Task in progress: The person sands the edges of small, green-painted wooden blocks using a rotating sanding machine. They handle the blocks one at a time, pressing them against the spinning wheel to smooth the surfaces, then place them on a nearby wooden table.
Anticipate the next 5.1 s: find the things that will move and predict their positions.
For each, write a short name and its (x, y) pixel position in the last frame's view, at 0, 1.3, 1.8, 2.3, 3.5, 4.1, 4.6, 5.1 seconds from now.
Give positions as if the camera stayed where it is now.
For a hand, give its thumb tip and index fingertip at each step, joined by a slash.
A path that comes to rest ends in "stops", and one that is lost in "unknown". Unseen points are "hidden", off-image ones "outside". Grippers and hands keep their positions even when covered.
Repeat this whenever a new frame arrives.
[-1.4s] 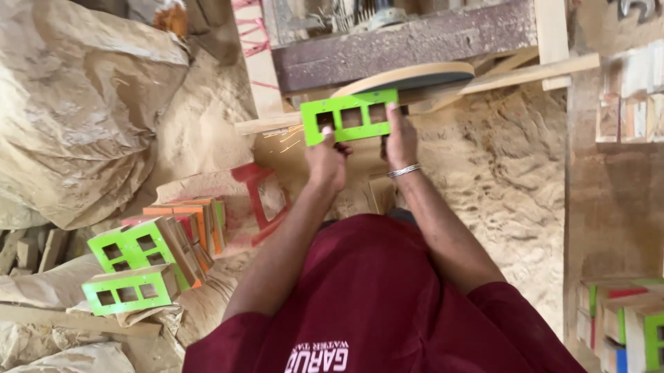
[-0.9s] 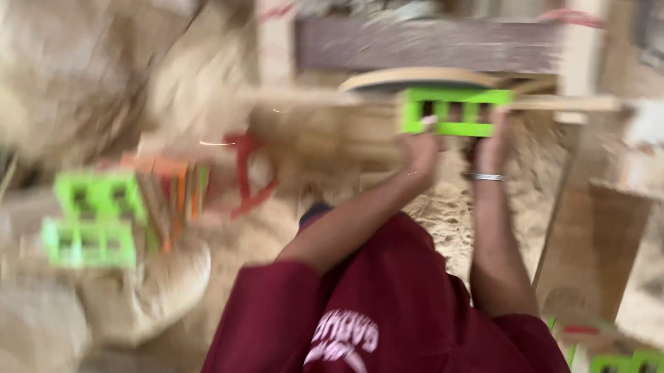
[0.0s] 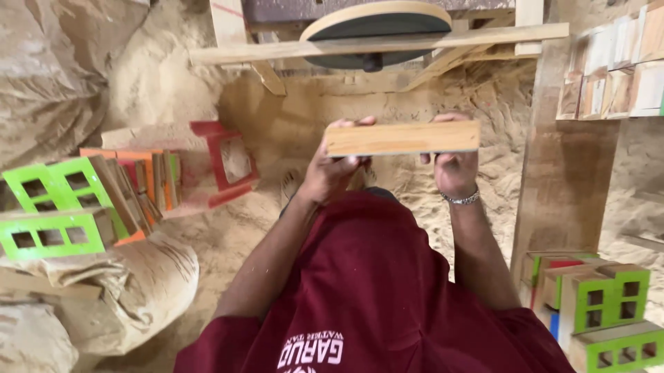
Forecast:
green-faced wooden block with three square holes: (403, 139) (362, 97) (373, 99) (420, 94) (327, 83) (325, 80) (345, 66) (361, 70)
left hand: (359, 155)/(352, 119) (350, 89)/(356, 92) (363, 91)/(362, 97) (410, 82)/(400, 83) (306, 99)/(305, 93) (309, 94)/(300, 81) (333, 74)/(336, 72) (343, 81)/(345, 83)
right hand: (450, 152)/(444, 119) (382, 83)/(366, 98) (385, 84)/(378, 112) (440, 73)/(418, 89) (378, 80)/(357, 103) (382, 75)/(364, 101) (394, 71)/(376, 93) (415, 72)/(392, 101)

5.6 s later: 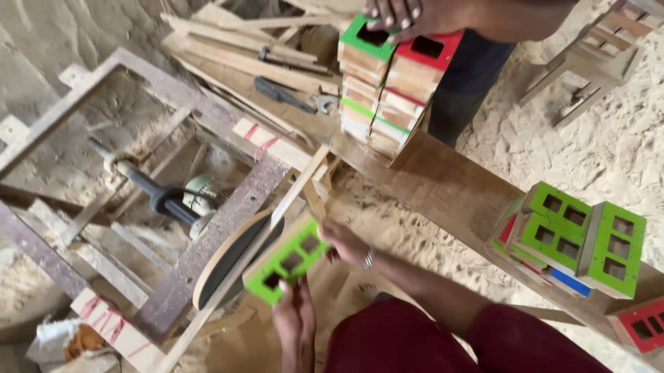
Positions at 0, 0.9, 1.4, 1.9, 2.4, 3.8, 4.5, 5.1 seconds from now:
green-faced wooden block with three square holes: (288, 260) (303, 264) (310, 254) (312, 251) (303, 235) (305, 225) (307, 225) (302, 240)
left hand: (282, 272)/(272, 253) (295, 290)/(286, 270) (306, 272)/(293, 254) (305, 269)/(295, 252) (288, 250)/(282, 232) (288, 243)/(285, 230) (292, 243)/(287, 230) (284, 256)/(278, 243)
right hand: (319, 221)/(314, 226) (338, 254)/(329, 232) (347, 237)/(332, 228) (349, 229)/(332, 222) (347, 221)/(332, 226) (351, 197)/(337, 207) (351, 199)/(338, 209) (349, 214)/(334, 223)

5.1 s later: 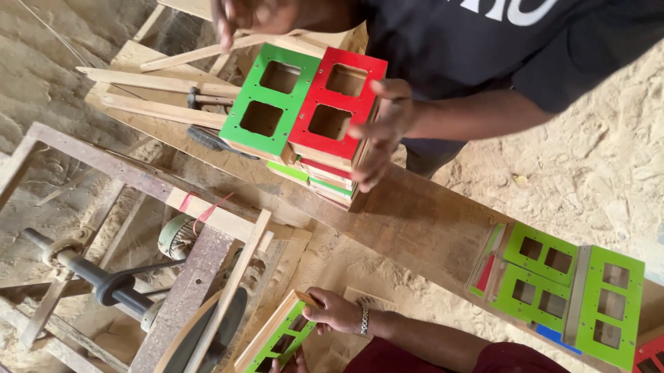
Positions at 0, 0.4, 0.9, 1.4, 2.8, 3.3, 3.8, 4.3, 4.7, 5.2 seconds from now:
green-faced wooden block with three square holes: (278, 337) (283, 344) (276, 355) (249, 362) (260, 310) (283, 342) (275, 340) (268, 368) (256, 370) (245, 331)
left hand: (269, 352)/(267, 330) (281, 362)/(275, 339) (276, 372)/(271, 349) outside/(252, 371) (266, 320)/(264, 315) (304, 349)/(293, 348) (259, 347)/(266, 337) (259, 369)/(269, 358) (244, 371)/(256, 364) (231, 338)/(243, 327)
right hand: (306, 311)/(303, 310) (307, 321)/(306, 315) (292, 333)/(297, 328) (259, 332)/(270, 334) (260, 283)/(281, 288) (281, 349)/(282, 316) (256, 333)/(263, 315) (252, 362)/(263, 351) (242, 356)/(264, 345) (228, 324)/(253, 313)

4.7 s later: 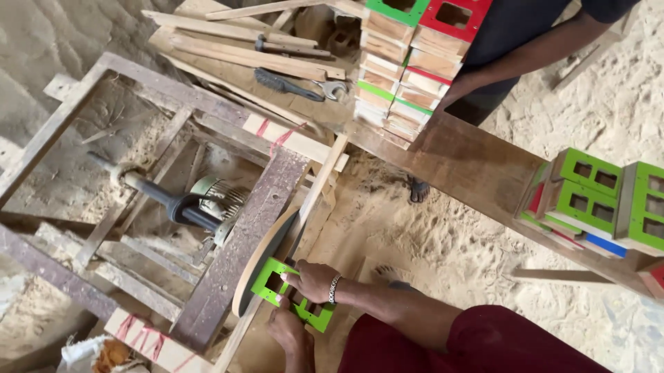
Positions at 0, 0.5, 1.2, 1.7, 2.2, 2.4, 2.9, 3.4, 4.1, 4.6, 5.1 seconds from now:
green-faced wooden block with three square holes: (294, 295) (294, 249) (302, 248) (314, 214) (305, 230) (300, 232) (310, 218) (352, 177) (313, 241) (320, 240) (332, 236)
left hand: (281, 294)/(292, 292) (278, 254)/(287, 249) (289, 256)/(295, 247) (301, 220)/(309, 215) (296, 235)/(304, 228) (288, 237)/(295, 231) (301, 221)/(305, 220) (363, 202)/(343, 189) (306, 259)/(299, 244) (310, 256)/(315, 241) (322, 254)/(322, 249)
right hand: (286, 274)/(303, 274) (287, 231)/(304, 234) (295, 233)/(305, 233) (312, 200)/(315, 199) (301, 217)/(309, 213) (296, 214)/(306, 210) (307, 201)/(314, 201) (371, 177)/(357, 159) (361, 227)/(339, 192) (343, 219)/(321, 197) (363, 221)/(349, 206)

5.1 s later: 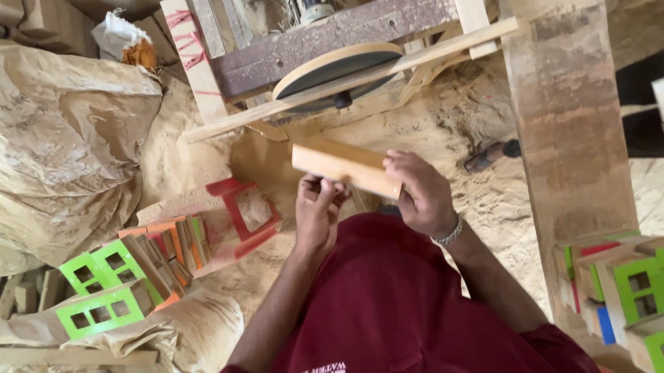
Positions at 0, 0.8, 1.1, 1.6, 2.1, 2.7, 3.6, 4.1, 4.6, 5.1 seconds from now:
green-faced wooden block with three square holes: (348, 171) (303, 123) (301, 102) (324, 82) (372, 59) (564, 125) (627, 297) hidden hidden hidden
green-faced wooden block with three square holes: (102, 312) (102, 312) (102, 312) (102, 312) (102, 312) (102, 312) (102, 312) (102, 312) (102, 312) (127, 234)
left hand: (323, 174)/(326, 169) (296, 122)/(307, 120) (296, 109)/(305, 109) (319, 101)/(329, 107) (367, 78)/(378, 86) (504, 144)/(506, 132) (360, 178)/(358, 179) (304, 163)/(303, 177) (165, 306)/(123, 332) (219, 232)/(197, 236)
right hand: (385, 189)/(390, 167) (354, 102)/(343, 108) (345, 91)/(339, 99) (371, 83)/(366, 91) (420, 58)/(413, 64) (590, 159)/(556, 134) (621, 271)/(628, 286) (511, 127)/(519, 126) (299, 181)/(296, 163) (266, 230)/(256, 200)

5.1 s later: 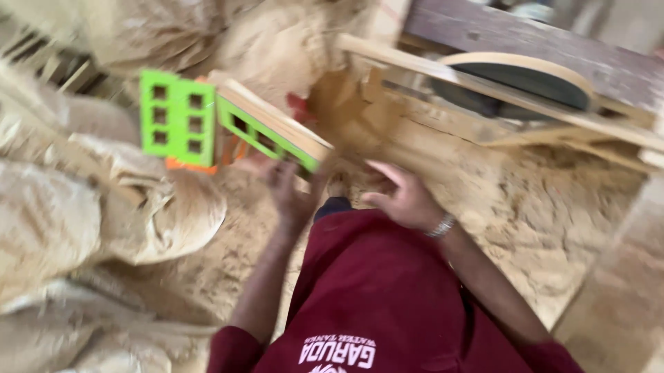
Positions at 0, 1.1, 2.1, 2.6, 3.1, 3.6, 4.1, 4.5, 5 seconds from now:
green-faced wooden block with three square holes: (272, 124) (430, 103) (529, 126) (610, 145) (523, 169) (444, 88) (502, 112) (565, 132) (543, 193)
left hand: (316, 170)/(299, 161) (408, 104)/(409, 108) (510, 130)/(487, 134) (569, 150)/(549, 148) (480, 165)/(484, 142) (421, 90)/(421, 93) (477, 115)/(471, 113) (542, 137)/(528, 138) (491, 191)/(489, 160)
right hand: (370, 200)/(374, 166) (484, 113)/(457, 122) (589, 137)/(548, 153) (663, 178)/(620, 170) (583, 218)/(566, 174) (497, 99)/(474, 120) (557, 118)/(527, 138) (623, 144)/(587, 161) (542, 197)/(568, 186)

